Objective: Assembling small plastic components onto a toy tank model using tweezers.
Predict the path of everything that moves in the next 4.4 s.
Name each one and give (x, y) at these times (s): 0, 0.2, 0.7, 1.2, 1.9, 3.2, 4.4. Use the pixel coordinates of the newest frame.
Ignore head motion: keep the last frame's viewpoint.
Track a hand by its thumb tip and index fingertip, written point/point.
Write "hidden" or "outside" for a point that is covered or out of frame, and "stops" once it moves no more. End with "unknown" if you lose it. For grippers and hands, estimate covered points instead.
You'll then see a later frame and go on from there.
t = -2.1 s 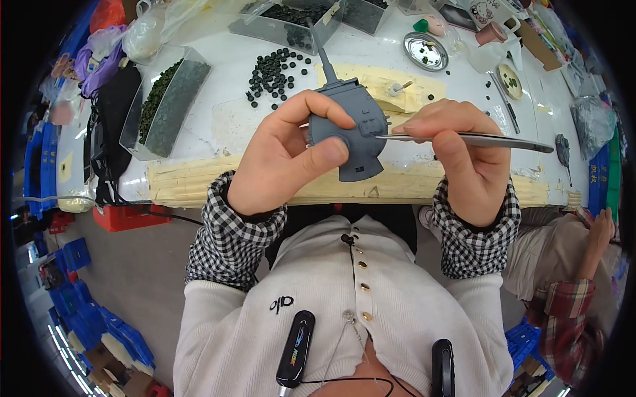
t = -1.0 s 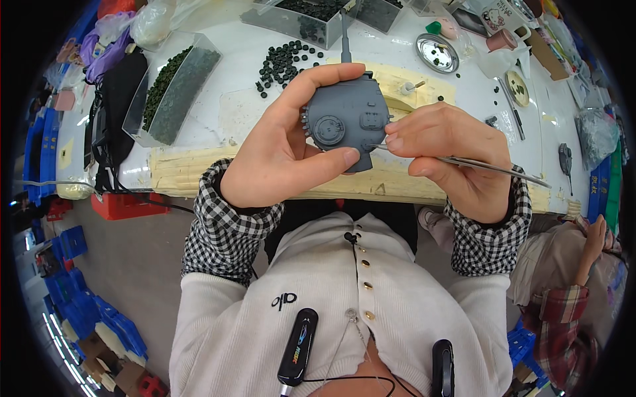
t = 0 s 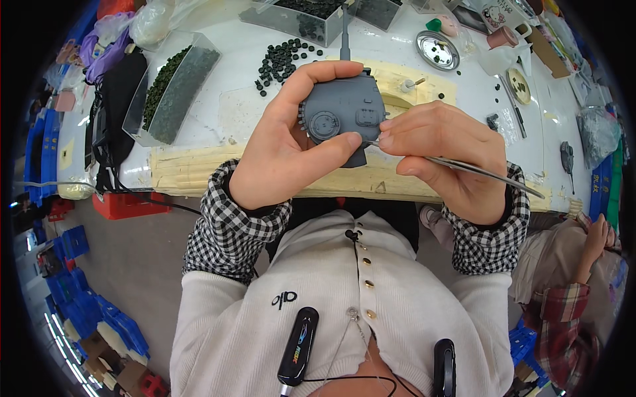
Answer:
grey toy tank turret: (343, 113) (346, 109) (332, 99) (335, 99) (343, 103) (345, 100) (351, 108)
metal tweezers: (457, 165) (504, 146) (451, 115) (489, 146) (460, 147) (480, 139) (458, 141)
thin glue applicator needle: (418, 81) (418, 81) (419, 83) (435, 98) (401, 124) (422, 109) (404, 124)
left hand: (359, 139)/(356, 69) (358, 136)/(355, 67) (346, 121)/(341, 60) (348, 122)/(344, 59) (360, 126)/(354, 61) (364, 145)/(352, 56) (362, 156)/(358, 59)
right hand: (395, 172)/(393, 144) (458, 132)/(443, 118) (425, 87)/(432, 78) (440, 106)/(452, 95) (420, 121)/(420, 111) (438, 103)/(445, 96) (409, 117)/(416, 111)

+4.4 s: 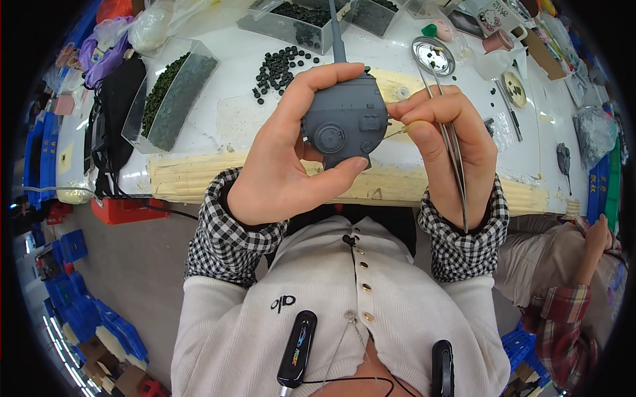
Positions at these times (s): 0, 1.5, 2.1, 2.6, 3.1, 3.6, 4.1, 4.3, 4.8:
grey toy tank turret: (345, 117) (324, 123) (333, 107) stops
metal tweezers: (450, 147) (422, 159) (428, 142) (427, 146) stops
left hand: (356, 164)/(351, 68) (271, 119)/(366, 71) (293, 76)/(363, 68) (302, 81)/(366, 73) (303, 83)/(367, 73) (304, 83)/(369, 71) (306, 82)/(370, 72) (305, 84)/(369, 72) (303, 74)/(369, 71)
right hand: (401, 125)/(408, 118) (370, 157)/(378, 103) (380, 140)/(388, 95) (380, 140)/(387, 98) (381, 142)/(388, 100) stops

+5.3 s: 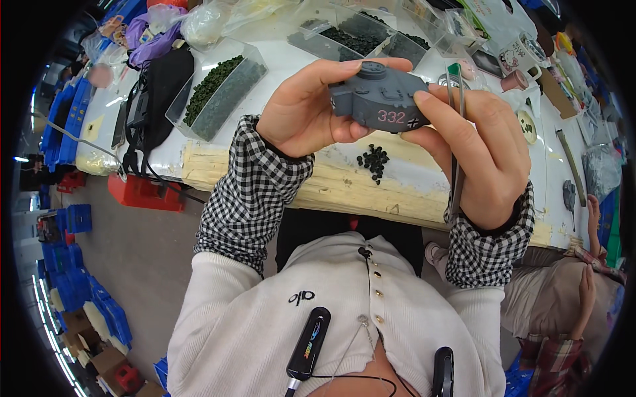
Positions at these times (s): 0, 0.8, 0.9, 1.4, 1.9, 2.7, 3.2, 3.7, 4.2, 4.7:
grey toy tank turret: (382, 97) (367, 154) (354, 149) (369, 147) (397, 148) (405, 144) (399, 134) (397, 132) (391, 141) (388, 151)
metal tweezers: (457, 144) (514, 173) (521, 184) (475, 178) (481, 173) (476, 152) (474, 159) (472, 158) (481, 158) (467, 148)
left hand: (343, 56)/(406, 71) (353, 105)/(387, 112) (342, 109)/(368, 108) (350, 136)/(351, 91) (373, 134)/(396, 139) (385, 132)/(392, 149) (394, 136)/(396, 145) (393, 135)/(396, 144) (397, 170)/(405, 103) (393, 184)/(394, 92)
right hand: (417, 135)/(427, 98) (469, 237)/(482, 147) (481, 205)/(493, 142) (454, 177)/(455, 170) (447, 169)/(451, 156) (439, 151)/(439, 142) (426, 153)/(433, 144) (421, 151)/(430, 142) (438, 161)/(433, 148) (408, 170)/(408, 152)

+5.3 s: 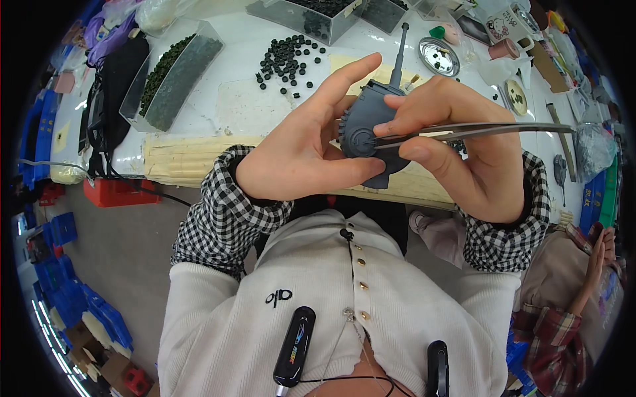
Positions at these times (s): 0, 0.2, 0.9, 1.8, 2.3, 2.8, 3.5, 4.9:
grey toy tank turret: (370, 131) (376, 128) (354, 112) (376, 126) (378, 126) (378, 125) (359, 117) (372, 123)
metal tweezers: (473, 130) (523, 122) (447, 106) (455, 135) (457, 135) (470, 125) (482, 114) (450, 138)
thin glue applicator needle: (413, 79) (413, 79) (417, 81) (393, 139) (394, 139) (419, 107) (442, 78) (389, 138)
left hand: (377, 170)/(376, 58) (370, 163)/(367, 59) (359, 143)/(351, 61) (386, 161)/(376, 69) (389, 160)/(378, 68) (390, 161)/(380, 67) (368, 147)/(351, 61) (383, 159)/(372, 65)
right hand: (409, 148)/(403, 126) (494, 113)/(469, 92) (423, 84)/(431, 79) (403, 132)/(415, 121) (403, 130)/(415, 121) unknown

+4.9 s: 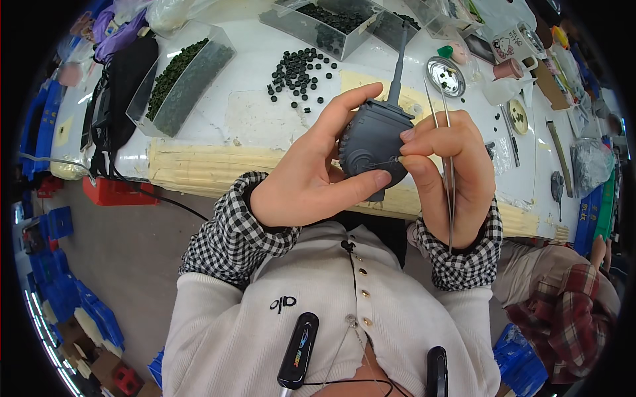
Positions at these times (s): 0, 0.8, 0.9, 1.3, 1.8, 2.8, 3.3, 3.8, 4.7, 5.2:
grey toy tank turret: (375, 145) (348, 133) (348, 134) (359, 144) (367, 153) (366, 152) (366, 155) (361, 167) (378, 156) (376, 155)
metal tweezers: (446, 164) (455, 132) (448, 130) (459, 166) (435, 193) (436, 189) (443, 187) (489, 231) (441, 230) (435, 227)
thin glue applicator needle: (390, 162) (425, 107) stops
left hand: (383, 180)/(376, 89) (354, 179)/(343, 77) (356, 181)/(346, 78) (362, 192)/(361, 87) (368, 205)/(376, 99) (369, 203)/(377, 98) (362, 207)/(378, 104) (319, 212)/(395, 119) (357, 212)/(397, 98) (356, 210)/(394, 98)
right hand: (396, 156)/(411, 145) (434, 104)/(442, 100) (429, 106)/(436, 99) (423, 154)/(443, 106) (388, 198)/(386, 176) (391, 195)/(387, 174) (403, 200)/(398, 174) (480, 269)/(471, 215) (382, 226)/(411, 205) (378, 219)/(404, 198)

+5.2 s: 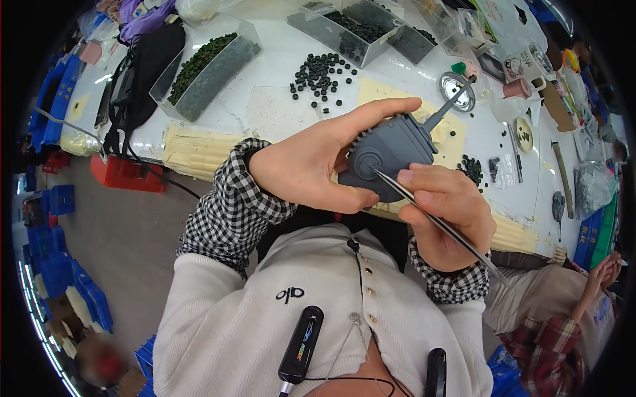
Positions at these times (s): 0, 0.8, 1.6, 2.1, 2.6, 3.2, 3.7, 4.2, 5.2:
grey toy tank turret: (390, 155) hidden (375, 165) (379, 174) (452, 171) (535, 173) (550, 204) (558, 209) (574, 222)
metal tweezers: (441, 224) (439, 222) (498, 251) (526, 236) (543, 266) (548, 264) (529, 246) (537, 252) (441, 212)
right hand: (386, 215)/(413, 194) (394, 211)/(414, 192) (467, 274)/(506, 239) (509, 264)/(512, 223) (537, 236)/(548, 219) (555, 231)/(565, 231) (541, 238)/(542, 239) (544, 235)/(548, 238) (426, 208)/(443, 199)

